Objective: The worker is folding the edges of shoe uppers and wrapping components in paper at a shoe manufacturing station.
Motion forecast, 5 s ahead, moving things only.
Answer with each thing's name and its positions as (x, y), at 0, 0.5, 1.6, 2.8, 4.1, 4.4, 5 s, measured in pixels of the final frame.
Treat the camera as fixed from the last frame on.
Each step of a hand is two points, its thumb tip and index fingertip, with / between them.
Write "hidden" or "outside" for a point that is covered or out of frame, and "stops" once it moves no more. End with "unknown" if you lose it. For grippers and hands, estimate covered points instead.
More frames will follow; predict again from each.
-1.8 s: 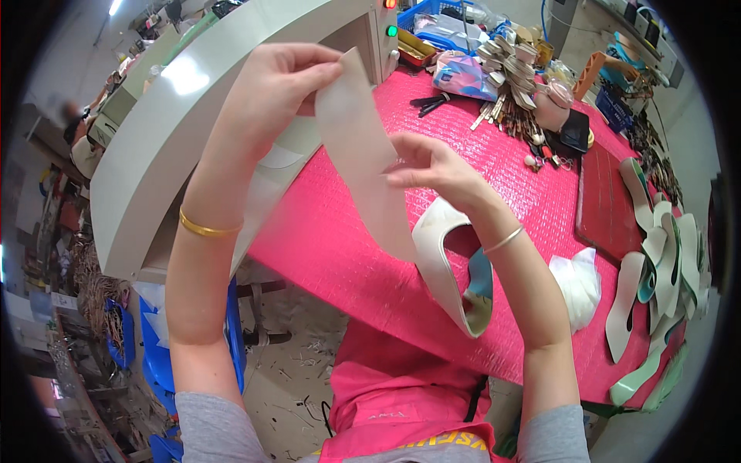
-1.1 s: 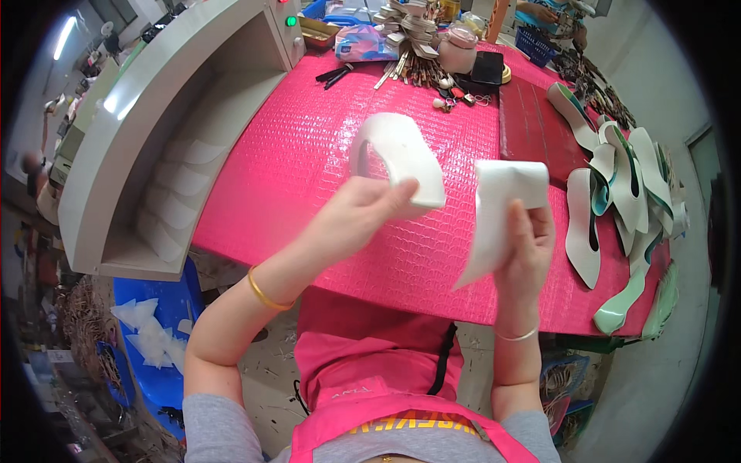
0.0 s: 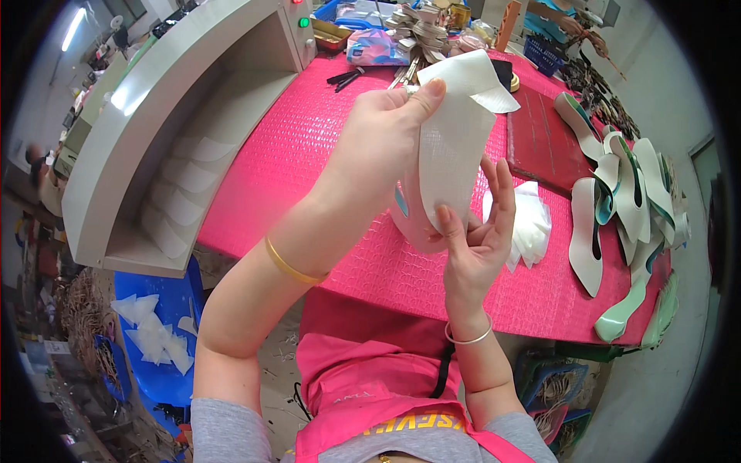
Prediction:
translucent white reinforcement strip: (454, 127) (459, 102) (432, 242) (380, 188) (394, 192) (384, 197) (339, 166)
white shoe upper with green and teal lining: (415, 208) (424, 174) (435, 198) (392, 168) (372, 160) (360, 179) (346, 156)
left hand: (443, 84)/(453, 107) (472, 91)/(462, 91) (414, 281)/(419, 265) (343, 162)/(362, 165) (405, 232)/(401, 224) (399, 238)/(402, 233) (337, 192)/(326, 172)
right hand: (444, 207)/(503, 161) (415, 187)/(445, 159) (446, 203)/(450, 197) (376, 232)/(379, 199) (429, 181)/(407, 191) (417, 163)/(397, 186) (341, 184)/(341, 170)

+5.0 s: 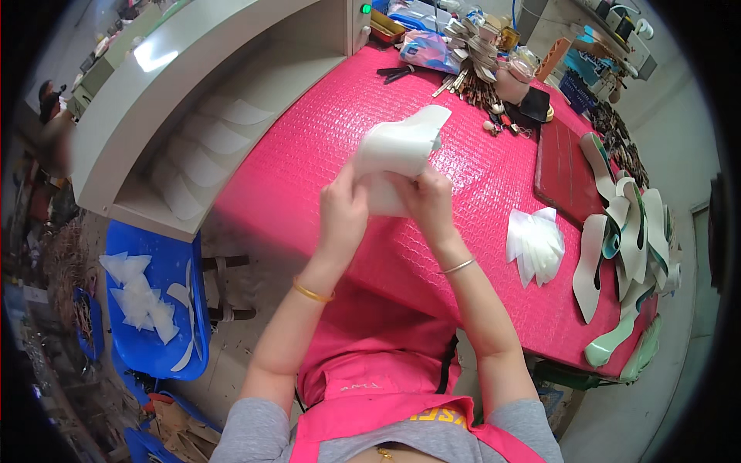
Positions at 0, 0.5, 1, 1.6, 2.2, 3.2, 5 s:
white shoe upper with green and teal lining: (399, 148) (372, 170) (387, 117) (439, 117) (426, 179) (426, 200) (385, 193)
left hand: (386, 182)/(376, 159) (312, 149)/(292, 148) (298, 93)/(360, 74) (418, 150)/(434, 136) (411, 220)/(434, 200) (446, 242)/(446, 216) (418, 227)/(417, 209)
right hand: (390, 175)/(392, 161) (386, 136)/(400, 118) (465, 137)/(481, 120) (536, 95)/(507, 94) (454, 123)/(451, 145) (435, 183)/(426, 158) (433, 227)/(442, 213)

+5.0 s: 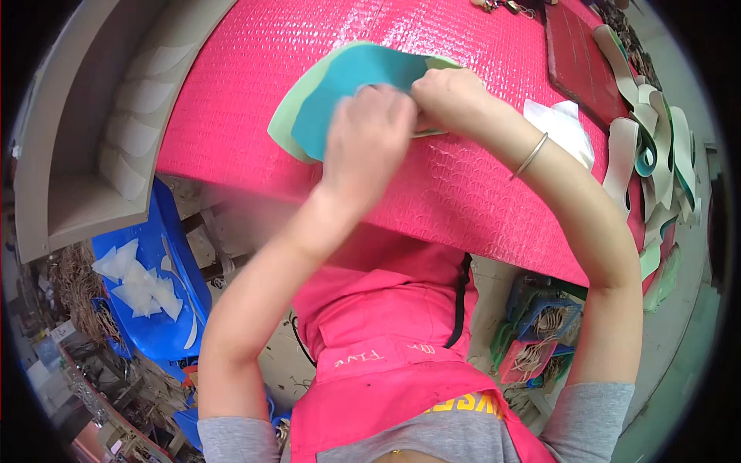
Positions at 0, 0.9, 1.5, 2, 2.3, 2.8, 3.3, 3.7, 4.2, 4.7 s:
white shoe upper with green and teal lining: (347, 93) (362, 100) (435, 69) (449, 74) (451, 69) (445, 81) (421, 89) (432, 89) (457, 67) (429, 91)
left hand: (400, 130)/(395, 105) (437, 161)/(445, 132) (449, 138)/(453, 125) (463, 150)/(465, 121) (477, 151)/(482, 124) (398, 172)/(395, 165) (387, 166)/(393, 143) (412, 169)/(415, 142) (427, 166)/(430, 144) (410, 185)/(407, 149)
right hand: (422, 126)/(432, 107) (447, 114)/(442, 103) (502, 98)/(482, 92) (485, 103)/(482, 101) (486, 104)/(482, 94) (466, 131)/(459, 113) (422, 119)/(412, 104) (422, 106)/(413, 96) (462, 125)/(447, 99) (429, 127)/(421, 109)

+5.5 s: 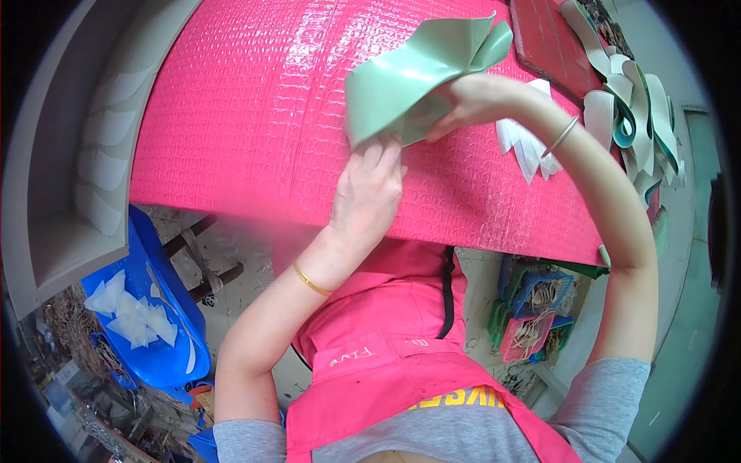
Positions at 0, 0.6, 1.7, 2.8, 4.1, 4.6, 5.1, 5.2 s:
white shoe upper with green and teal lining: (415, 75) (401, 72) (431, 79) (418, 62) (413, 105) (421, 104) (426, 93) (432, 83)
left hand: (398, 175)/(397, 138) (410, 170)/(411, 133) (450, 157)/(446, 119) (341, 147)/(336, 130) (411, 185)/(424, 151) (439, 205)/(447, 163) (462, 206)/(474, 170) (469, 203)/(475, 175)
right hand: (432, 135)/(408, 100) (423, 125)/(414, 109) (467, 98)/(454, 84) (360, 152)/(353, 101) (489, 210)/(481, 180) (491, 206)/(489, 185) (494, 201)/(493, 191) (500, 208)/(496, 197)

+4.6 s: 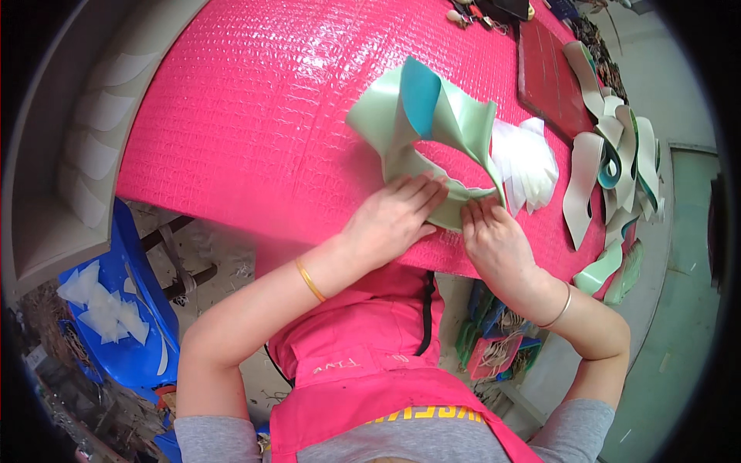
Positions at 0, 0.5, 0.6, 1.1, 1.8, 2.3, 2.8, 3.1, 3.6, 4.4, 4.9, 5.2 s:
white shoe upper with green and teal lining: (426, 133) (432, 123) (439, 114) (407, 169) (375, 158) (398, 170) (377, 186) (387, 177) (383, 219) (391, 219) (398, 215) (402, 210)
left hand: (431, 233)/(444, 194) (452, 236)/(468, 203) (458, 233)/(467, 207) (365, 313)/(375, 283) (355, 90)/(335, 96) (341, 191)/(336, 181) (323, 185)/(312, 181) (382, 295)/(357, 296) (366, 250)/(365, 227) (368, 213)/(368, 179) (371, 204)/(383, 173) (385, 199)/(396, 169)
right hand: (480, 238)/(479, 218) (482, 234)/(483, 224) (488, 240)/(485, 230) (424, 160)/(418, 116) (430, 159)/(421, 147) (444, 137)/(436, 143) (410, 165)/(404, 154) (396, 131)/(393, 132) (372, 188)/(349, 170) (367, 161)/(365, 140) (395, 164)/(397, 146) (394, 153)/(406, 141)

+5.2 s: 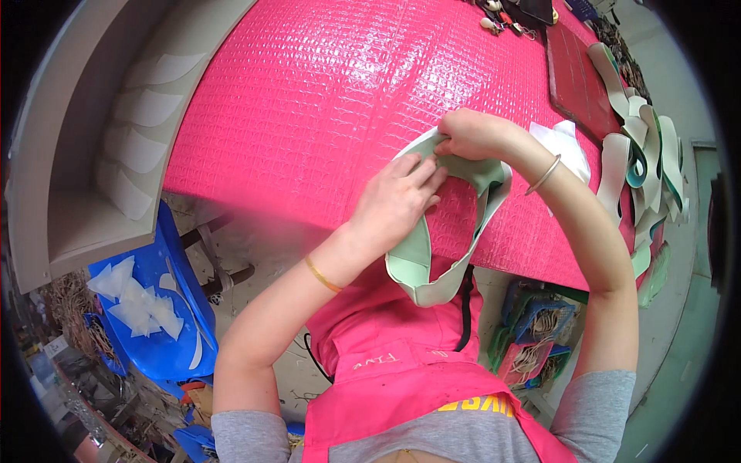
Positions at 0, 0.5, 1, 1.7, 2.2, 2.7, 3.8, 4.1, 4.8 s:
white shoe upper with green and teal lining: (446, 208) (474, 186) (472, 210) (478, 202) (479, 221) (476, 216) (482, 214) (478, 208) (479, 207)
left hand: (431, 197)/(442, 169) (544, 294)/(532, 264) (443, 219)/(450, 185) (460, 207)/(464, 181) (508, 178)/(510, 167) (499, 172)/(499, 156) (457, 215)/(462, 191) (464, 213)/(471, 186) (469, 211)/(475, 188)
right hand: (437, 154)/(447, 143) (468, 173)/(461, 156) (461, 164)/(461, 146) (499, 185)/(493, 162) (505, 222)/(502, 210) (491, 233)/(485, 219) (469, 167)/(478, 156) (483, 171)/(491, 161) (492, 185)/(503, 166)

